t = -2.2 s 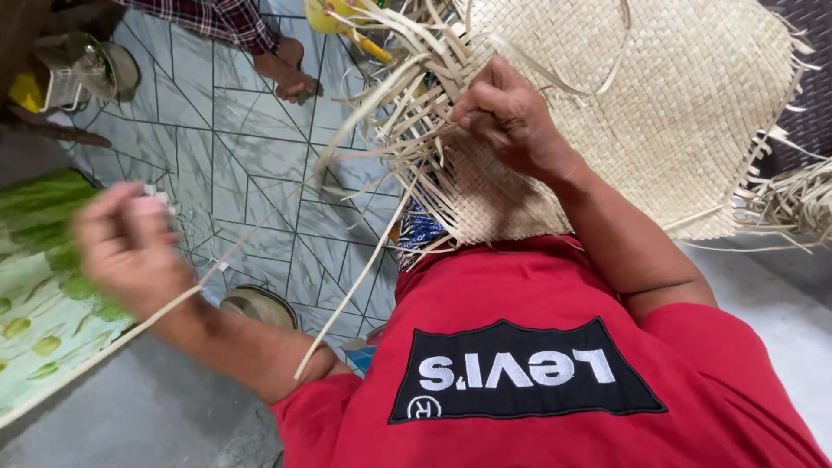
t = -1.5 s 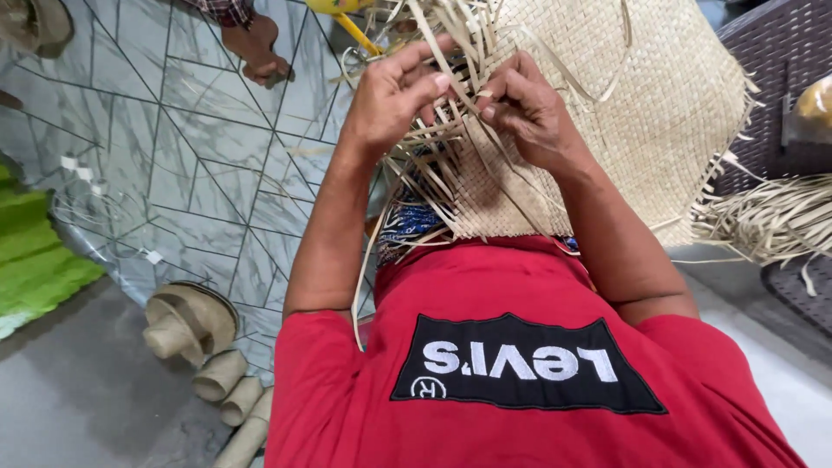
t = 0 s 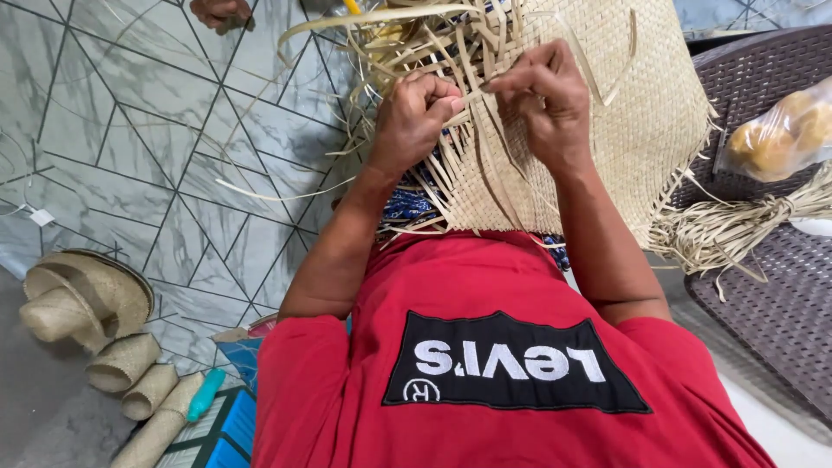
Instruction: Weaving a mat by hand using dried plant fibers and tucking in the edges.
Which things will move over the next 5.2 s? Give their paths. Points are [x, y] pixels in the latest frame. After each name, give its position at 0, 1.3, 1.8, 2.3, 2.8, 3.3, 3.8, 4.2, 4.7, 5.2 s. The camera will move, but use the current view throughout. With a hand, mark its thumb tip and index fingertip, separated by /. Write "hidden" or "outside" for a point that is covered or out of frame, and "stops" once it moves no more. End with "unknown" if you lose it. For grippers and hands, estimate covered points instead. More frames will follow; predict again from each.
right hand: [511, 81]/[498, 91] [464, 88]/[466, 95] [460, 133]/[454, 126] [479, 103]/[495, 112] [489, 84]/[498, 89] [460, 66]/[472, 71] [468, 90]/[467, 72] [459, 112]/[460, 108] [468, 120]/[494, 122] [465, 121]/[494, 128]

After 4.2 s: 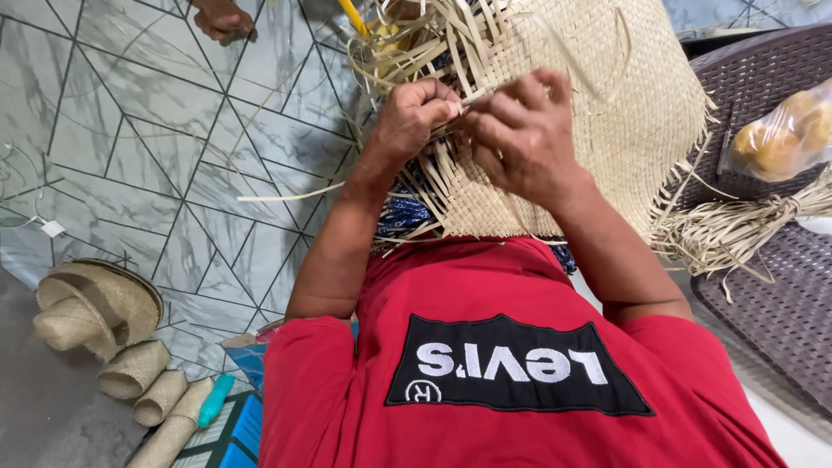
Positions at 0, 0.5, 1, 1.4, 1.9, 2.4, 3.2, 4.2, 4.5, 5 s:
woven straw mat: [562, 110] [560, 114] [561, 115] [573, 113] [571, 118] [577, 122] [577, 126] stops
left hand: [449, 106]/[458, 112] [457, 104]/[454, 108] [458, 105]/[455, 114] [476, 103]/[454, 102] [458, 107]/[459, 108] [454, 104]/[453, 108] [465, 98]/[460, 111] [465, 101]/[451, 115] [478, 107]/[465, 109] [468, 104]/[451, 118]
right hand: [457, 124]/[458, 120] [466, 131]/[492, 132] [464, 132]/[491, 138] [470, 72]/[479, 97] [475, 74]/[493, 75] [465, 52]/[482, 62] [468, 125]/[506, 140] [482, 90]/[481, 78] [483, 82]/[498, 79] [469, 71]/[488, 77]

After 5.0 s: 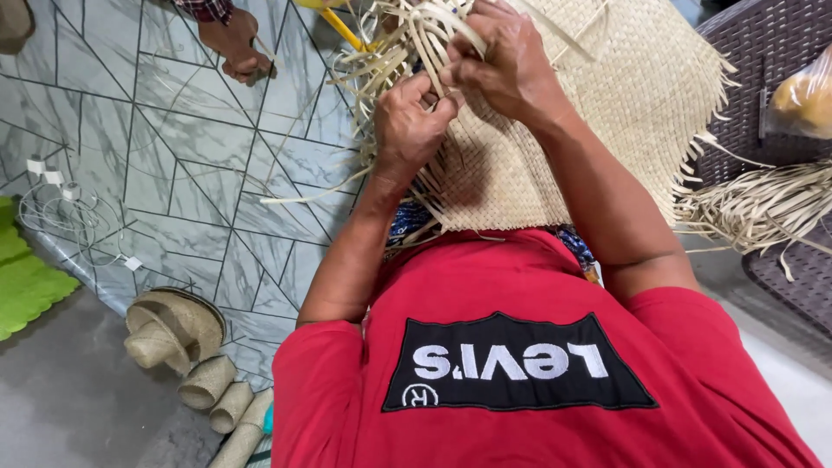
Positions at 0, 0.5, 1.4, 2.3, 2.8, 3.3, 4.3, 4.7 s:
woven straw mat: [567, 104] [575, 102] [584, 91] [588, 89] [578, 104] [569, 101] [591, 94] [595, 98]
left hand: [449, 95]/[433, 112] [464, 80]/[444, 103] [473, 84]/[458, 92] [452, 56]/[438, 64] unknown
right hand: [441, 62]/[460, 65] [477, 132]/[479, 107] [508, 197]/[513, 180] [463, 132]/[463, 130] [454, 137]/[457, 133] [472, 84]/[468, 82] [463, 87]/[469, 75] [473, 90]/[476, 81]

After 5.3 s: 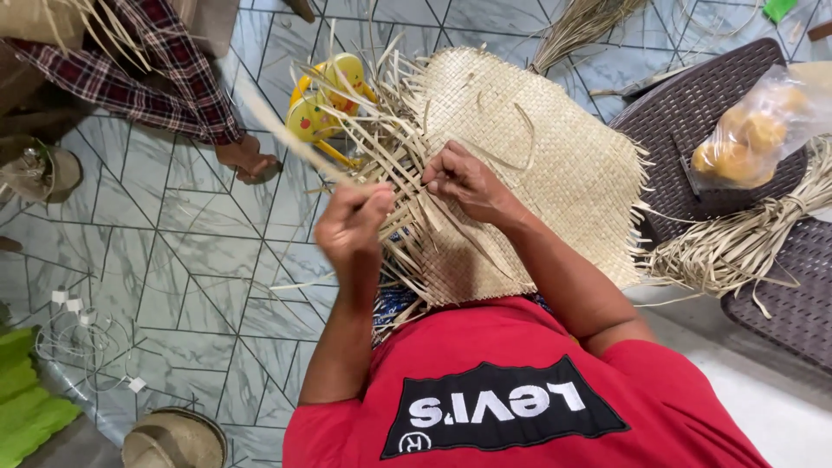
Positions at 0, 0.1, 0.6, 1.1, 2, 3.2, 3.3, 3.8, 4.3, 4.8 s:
woven straw mat: [523, 179] [525, 178] [524, 173] [510, 186] [497, 193] [498, 188] [501, 186] [503, 184] [493, 181] [488, 183]
left hand: [385, 188]/[384, 187] [340, 206]/[338, 204] [243, 289]/[251, 291] [287, 278]/[296, 294] [401, 200]/[401, 210] [402, 199]/[400, 204] [400, 198]/[399, 204] [402, 197]/[402, 197] [398, 203]/[404, 190] [405, 201]/[411, 191]
right hand: [426, 187]/[426, 182] [426, 186]/[426, 181] [423, 183]/[424, 174] [428, 174]/[426, 167] [420, 189]/[424, 192] [416, 214]/[434, 207] [421, 220]/[436, 214] [458, 162]/[456, 160] [505, 169]/[499, 163] [470, 167]/[461, 169]

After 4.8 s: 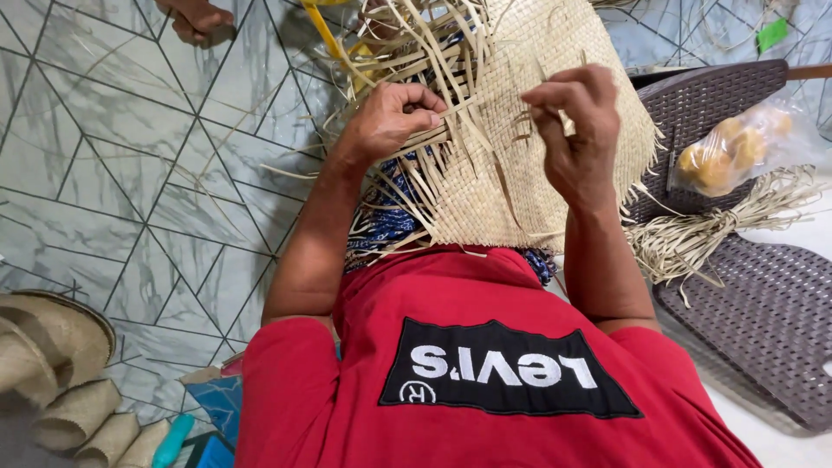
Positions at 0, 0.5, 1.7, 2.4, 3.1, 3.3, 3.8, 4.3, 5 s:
woven straw mat: [533, 127] [524, 122] [530, 122] [541, 124] [553, 131] [548, 134] [556, 142] [570, 145] [559, 157]
left hand: [435, 122]/[443, 113] [434, 116]/[437, 115] [434, 104]/[429, 115] [435, 104]/[432, 114] [437, 107]/[433, 113] [441, 105]/[439, 107] [445, 111]/[442, 111] [447, 108]/[443, 106] [449, 120]/[437, 125]
right hand: [536, 100]/[529, 99] [440, 116]/[451, 114] [439, 123]/[464, 125] [482, 97]/[480, 116] [471, 76]/[480, 80] [457, 81]/[470, 87] [455, 99]/[466, 106] [483, 167]/[484, 156] [466, 91]/[463, 115]

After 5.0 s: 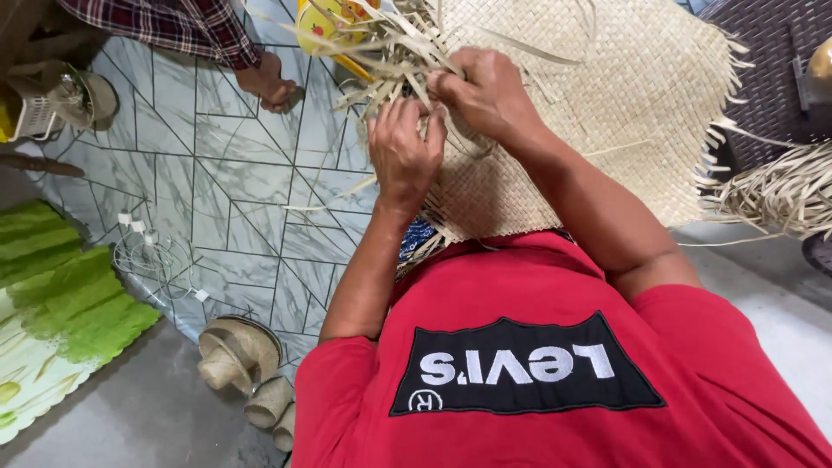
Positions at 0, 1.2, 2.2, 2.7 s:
left hand: [434, 111]/[424, 120] [430, 112]/[423, 116] [436, 102]/[429, 102] [444, 98]/[431, 97]
right hand: [433, 80]/[441, 103] [429, 95]/[441, 89] [815, 103]/[826, 112] unknown

